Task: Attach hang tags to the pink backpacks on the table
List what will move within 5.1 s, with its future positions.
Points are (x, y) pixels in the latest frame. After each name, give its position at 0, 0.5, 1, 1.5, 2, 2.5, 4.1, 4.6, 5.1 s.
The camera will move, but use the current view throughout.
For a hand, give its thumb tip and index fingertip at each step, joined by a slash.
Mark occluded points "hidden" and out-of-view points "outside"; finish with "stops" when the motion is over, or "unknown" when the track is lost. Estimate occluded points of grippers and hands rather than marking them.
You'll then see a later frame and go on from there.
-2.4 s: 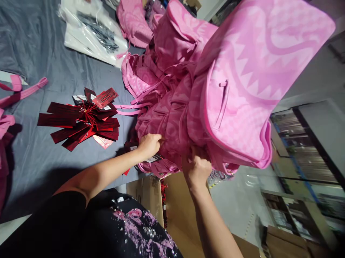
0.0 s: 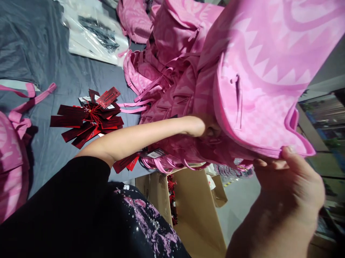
pink shark-print backpack: (270, 75) (251, 83) (236, 85) (236, 85) (236, 85) (236, 85) (257, 87) (263, 89) (266, 92)
black and red hang tag with barcode: hidden hidden (176, 140) (177, 148) (184, 149) (187, 144) (179, 138) (181, 141) (178, 145)
right hand: (279, 145)/(279, 155) (213, 154)/(215, 161) (232, 156)/(235, 159) (220, 155)/(223, 152) (206, 148)/(210, 146) (208, 143)/(206, 139) (220, 140)/(218, 147) (220, 141)/(217, 137) (222, 141)/(218, 143)

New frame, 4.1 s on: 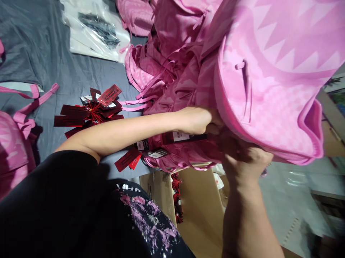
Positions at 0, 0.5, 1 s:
pink shark-print backpack: (272, 75) (280, 77) (284, 82)
black and red hang tag with barcode: (181, 136) (183, 139) (180, 144)
right hand: (226, 139)/(224, 146) (227, 139)/(224, 136) (229, 140)/(225, 142)

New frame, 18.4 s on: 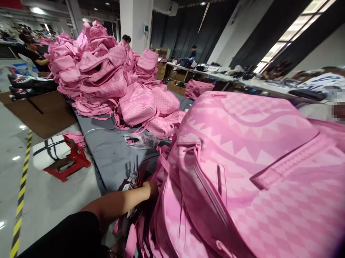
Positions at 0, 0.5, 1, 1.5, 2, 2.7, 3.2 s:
bunch of red hang tags: (132, 188) (118, 177) (121, 139) (130, 150) (125, 153) (125, 157) (128, 155)
left hand: (159, 194)/(158, 192) (133, 156)/(131, 160) (124, 129)/(125, 130) (131, 132)/(132, 134) (129, 146)/(132, 146) (131, 147)/(132, 149) (134, 144)/(135, 145)

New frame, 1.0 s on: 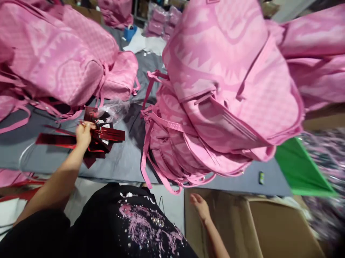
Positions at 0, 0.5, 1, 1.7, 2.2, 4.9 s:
bunch of red hang tags: (94, 138) (118, 141) (112, 146) (115, 149) (114, 145) (117, 145)
black and red hang tag with barcode: hidden hidden hidden hidden (129, 143) (166, 193)
left hand: (88, 124)/(92, 125) (105, 123)/(107, 124) (110, 137)/(113, 134) (114, 137)/(114, 137) (114, 130)/(113, 131) (176, 184)/(177, 186)
right hand: (192, 194)/(191, 196) (160, 196)/(160, 192) (127, 151)/(126, 149) (123, 136)/(124, 136) (136, 152)/(136, 151) (181, 180)/(178, 184)

